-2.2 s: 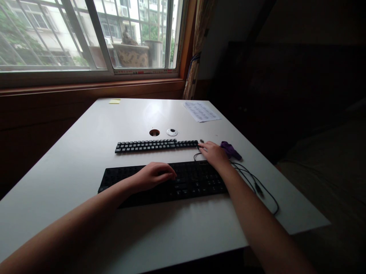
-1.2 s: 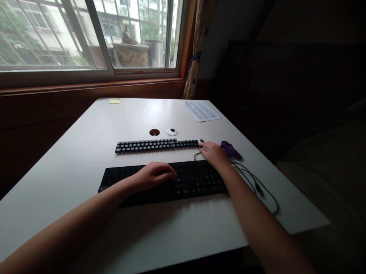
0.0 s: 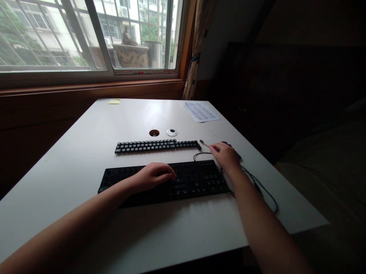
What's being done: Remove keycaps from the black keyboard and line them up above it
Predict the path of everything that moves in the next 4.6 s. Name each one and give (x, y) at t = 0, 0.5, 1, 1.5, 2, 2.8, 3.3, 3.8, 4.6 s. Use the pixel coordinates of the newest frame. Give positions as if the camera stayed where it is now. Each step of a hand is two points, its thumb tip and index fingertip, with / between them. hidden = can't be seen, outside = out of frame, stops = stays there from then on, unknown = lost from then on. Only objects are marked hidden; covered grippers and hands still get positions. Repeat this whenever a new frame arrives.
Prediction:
wire keycap puller: hidden hidden hidden hidden hidden hidden (147, 169) (157, 172) (161, 172)
left hand: (174, 176)/(176, 178) (174, 176)/(176, 179) (174, 177)/(177, 179) (152, 164)/(158, 163) (131, 167)/(137, 164) (137, 185)/(142, 184) (126, 170)/(127, 170) (137, 183)/(139, 183) (110, 163)/(112, 159)
right hand: (212, 147)/(209, 147) (209, 153)/(209, 155) (209, 154)/(209, 156) (213, 150)/(213, 152) (190, 152)/(185, 147) (151, 185)/(145, 175) (161, 176)/(157, 170) (164, 174)/(160, 172) (162, 173)/(164, 175)

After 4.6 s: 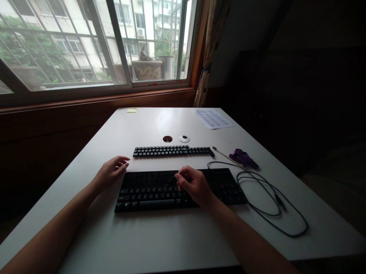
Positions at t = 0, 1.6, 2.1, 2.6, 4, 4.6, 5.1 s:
wire keycap puller: (176, 177) (237, 146) hidden hidden hidden hidden hidden
left hand: (129, 165)/(131, 162) (128, 173)/(131, 173) stops
right hand: (177, 177)/(179, 179) (232, 144)/(240, 139) (217, 154)/(212, 149) (215, 155)/(211, 151) stops

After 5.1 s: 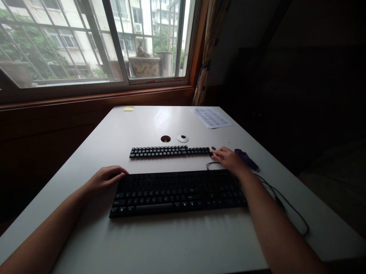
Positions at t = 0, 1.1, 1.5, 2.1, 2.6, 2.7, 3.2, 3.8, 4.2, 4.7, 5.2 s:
wire keycap puller: hidden (229, 146) (163, 170) (130, 179) (134, 178) (134, 178) (128, 181) (119, 188) (129, 185) (137, 175) (143, 167)
wide black keycap: hidden hidden hidden hidden hidden hidden hidden hidden hidden (125, 182) (127, 172)
right hand: (213, 157)/(210, 152) (219, 142)/(218, 151) (157, 173)/(159, 173) (119, 182)/(127, 186) (120, 183)/(131, 188) (119, 185)/(128, 190) (114, 187)/(125, 191) (109, 190)/(119, 193) (121, 184)/(130, 194) (131, 172)/(133, 185) (144, 159)/(138, 168)

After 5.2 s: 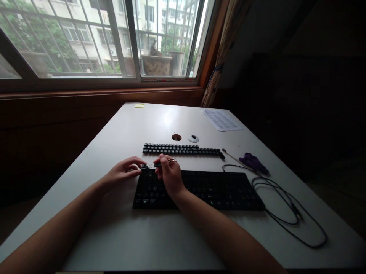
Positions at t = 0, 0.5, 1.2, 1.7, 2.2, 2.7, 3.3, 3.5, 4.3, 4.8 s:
wide black keycap: (144, 167) (141, 165) (141, 164) (143, 168) (143, 167) (143, 169) (140, 160) (137, 158) (139, 162) (140, 162)
left hand: (141, 171)/(146, 165) (143, 171)/(145, 166) (145, 170)/(147, 165) (145, 174)/(145, 173) (146, 173)/(145, 170) (145, 175)/(146, 173) (143, 165)/(142, 161) (140, 162)/(139, 159) (141, 165)/(142, 161) (136, 163)/(138, 159)
right hand: (162, 155)/(155, 163) (159, 155)/(152, 162) (161, 154)/(154, 160) (161, 155)/(153, 162) (160, 154)/(153, 160) (160, 154)/(153, 161) (170, 152)/(162, 158) stops

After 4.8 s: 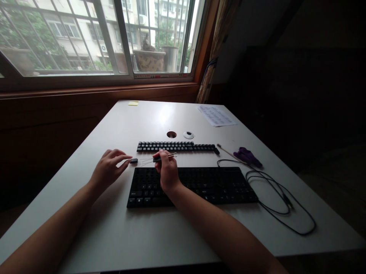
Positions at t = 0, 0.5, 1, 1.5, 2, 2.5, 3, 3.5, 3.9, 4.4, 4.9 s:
wire keycap puller: (158, 159) (157, 159) (156, 160) (156, 160) (155, 161) (155, 161) (155, 161) (155, 161) (155, 161) (154, 168) (149, 172)
wide black keycap: (134, 161) (137, 159) (140, 154) stops
left hand: (130, 162)/(132, 158) (134, 166)/(140, 159) (136, 166)/(142, 154) (129, 161)/(136, 153) (134, 163)/(141, 153) (136, 164)/(142, 153) (135, 164)/(142, 153) (130, 161)/(138, 150) (131, 161)/(139, 153) (136, 168)/(137, 168) (137, 169)/(137, 170)
right hand: (162, 150)/(155, 157) (161, 151)/(154, 158) (160, 151)/(154, 158) (160, 151)/(153, 159) (159, 151)/(153, 160) (158, 152)/(152, 160) (158, 152)/(151, 160) (159, 152)/(151, 160) (159, 152)/(152, 160) (151, 158)/(150, 176) (143, 165)/(149, 181)

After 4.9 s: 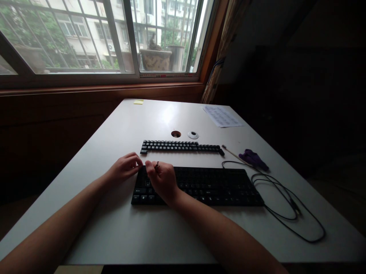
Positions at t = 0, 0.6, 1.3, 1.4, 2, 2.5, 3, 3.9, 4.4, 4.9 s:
wire keycap puller: (154, 170) (149, 170) (157, 164) (155, 165) (159, 162) (157, 162) (157, 162) (159, 159) (164, 158) (159, 161)
small black keycap: hidden hidden hidden hidden (144, 169) (143, 167) (144, 166) (141, 159) (141, 156) (143, 160)
left hand: (141, 167)/(141, 167) (142, 167)/(142, 168) (140, 167)/(142, 167) (141, 167)/(142, 167) (142, 174)/(147, 164) (143, 170)/(145, 165) (142, 169)/(148, 163) (140, 160)/(140, 155) (140, 159)/(139, 153) (142, 164)/(141, 158)
right hand: (148, 163)/(153, 179) (143, 167)/(151, 181) (152, 156)/(151, 174) (151, 157)/(151, 175) (162, 152)/(155, 163) (160, 151)/(153, 162) (159, 151)/(153, 162) (166, 148)/(156, 158) (165, 151)/(157, 158) (150, 161)/(148, 159)

